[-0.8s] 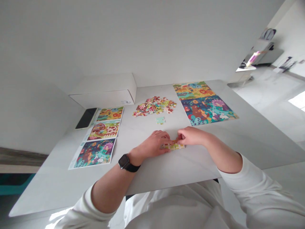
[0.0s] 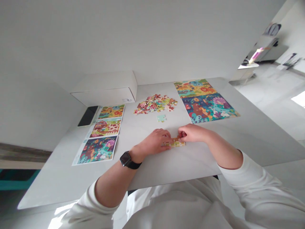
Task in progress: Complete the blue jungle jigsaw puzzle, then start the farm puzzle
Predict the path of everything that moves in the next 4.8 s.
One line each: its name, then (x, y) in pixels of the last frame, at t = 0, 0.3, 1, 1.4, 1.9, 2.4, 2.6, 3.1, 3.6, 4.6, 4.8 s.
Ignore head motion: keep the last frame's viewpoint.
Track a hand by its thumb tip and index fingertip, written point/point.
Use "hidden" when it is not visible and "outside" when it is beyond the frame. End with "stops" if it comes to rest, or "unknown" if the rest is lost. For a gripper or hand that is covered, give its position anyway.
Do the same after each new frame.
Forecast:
brown and yellow puzzle piece with white fence: (169, 143) (170, 143) (157, 145) (157, 145) (168, 144) (168, 144) (168, 144) (168, 141) (168, 143) (168, 144) (166, 146)
fence puzzle piece with green edge: (180, 142) (179, 142) (179, 142) (179, 141) (177, 140) (159, 143) (156, 145) (156, 143) (158, 144) (159, 145) (158, 147)
left hand: (171, 147)/(173, 143) (171, 147)/(174, 141) (157, 149)/(161, 142) (149, 142)/(150, 138) (163, 146)/(166, 140) (160, 140)/(161, 135) (155, 143)/(157, 140) (157, 144)/(157, 140) (156, 143)/(156, 140) (159, 144)/(158, 141) (160, 143)/(158, 141)
right hand: (181, 141)/(181, 139) (180, 140)/(181, 138) (180, 141)/(179, 139) (180, 138)/(178, 137) (178, 136)/(177, 135) (167, 140)/(166, 137) (170, 148)/(167, 143) (172, 144)/(166, 141) (172, 145)/(165, 143) (170, 146)/(166, 147) (168, 148)/(164, 148)

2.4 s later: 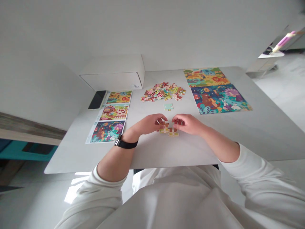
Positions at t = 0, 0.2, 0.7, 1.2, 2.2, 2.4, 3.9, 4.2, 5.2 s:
left hand: (166, 127)/(167, 123) (161, 130)/(163, 128) (162, 131)/(163, 128) (161, 130)/(162, 127) (164, 131)/(163, 128) stops
right hand: (173, 128)/(172, 125) (175, 136)/(172, 131) (177, 132)/(171, 129) (177, 133)/(170, 131) (175, 135)/(171, 135) (173, 136)/(169, 135) (176, 94)/(177, 92) (178, 91)/(178, 90) (185, 92)/(181, 90)

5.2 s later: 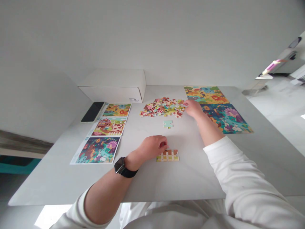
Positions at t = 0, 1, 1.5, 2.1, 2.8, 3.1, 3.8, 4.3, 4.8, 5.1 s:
yellow-green and brown puzzle piece: (182, 104) (182, 104) (172, 124) (170, 137) (176, 134) (185, 132) (184, 132) stops
left hand: (166, 146)/(164, 148) (166, 146)/(165, 147) (165, 134)/(163, 137) (164, 134)/(163, 137) (165, 134)/(164, 135) (165, 136)/(167, 130) (171, 149)/(170, 127) (173, 156)/(172, 131) (172, 145)/(171, 130) (169, 142)/(169, 129)
right hand: (186, 108)/(182, 106) (185, 106)/(184, 104) (175, 122)/(176, 118) (173, 134)/(174, 129) (180, 136)/(177, 133) (188, 133)/(186, 130) (186, 134)/(182, 133) (186, 134)/(183, 133) (182, 123)/(177, 118) (174, 119)/(171, 112)

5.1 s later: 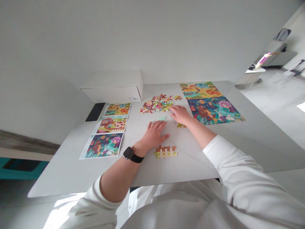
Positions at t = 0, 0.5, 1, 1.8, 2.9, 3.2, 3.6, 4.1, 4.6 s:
pale blue-green puzzle piece: hidden hidden hidden (170, 101) (176, 103) (184, 106) (181, 106) (176, 111) (172, 118)
left hand: (168, 134)/(167, 123) (166, 132)/(166, 123) (165, 133)/(166, 123) (156, 125)/(158, 122) (153, 125)/(156, 120) (153, 125)/(155, 120) (155, 125)/(156, 122) (155, 126)/(157, 124) (157, 127)/(160, 125)
right hand: (171, 113)/(168, 108) (169, 116)/(165, 111) (172, 117)/(168, 113) (168, 103)/(169, 101) (175, 103)/(179, 102) (186, 105)/(187, 104) (182, 108)/(183, 105) (178, 117)/(177, 108) (174, 123)/(171, 115)

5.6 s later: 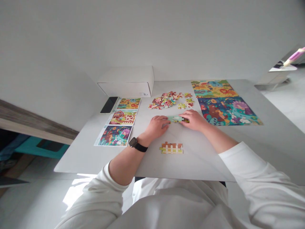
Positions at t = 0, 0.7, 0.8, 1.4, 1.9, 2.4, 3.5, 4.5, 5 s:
pale blue-green puzzle piece: (178, 119) (180, 116) (180, 115) (161, 118) (161, 120) hidden hidden hidden hidden
left hand: (167, 125)/(171, 123) (160, 122)/(164, 112) (162, 122)/(164, 112) (161, 121)/(162, 116) (160, 122)/(163, 120) (160, 122)/(163, 120) (169, 126)/(172, 123) (169, 126)/(173, 123) (167, 124)/(171, 120)
right hand: (180, 122)/(177, 117) (182, 119)/(179, 112) (182, 119)/(179, 112) (175, 123)/(171, 116) (174, 126)/(171, 123) (174, 127)/(171, 123) (178, 123)/(174, 121) (173, 105)/(173, 99) (170, 105)/(172, 101)

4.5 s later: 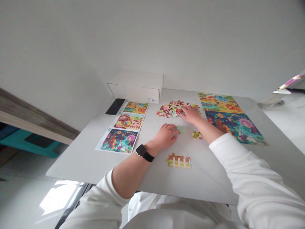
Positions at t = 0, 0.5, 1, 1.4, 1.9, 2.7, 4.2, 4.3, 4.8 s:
pale blue puzzle piece with red pattern: hidden hidden hidden hidden hidden (176, 113) (195, 123) (195, 124) (195, 127)
right hand: (180, 115)/(180, 108) (177, 114)/(179, 110) (179, 115)/(179, 110) (178, 113)/(178, 109) (177, 115)/(175, 110) (178, 117)/(176, 111) (198, 124)/(198, 122) (197, 125)/(197, 123) (197, 127)/(197, 125)

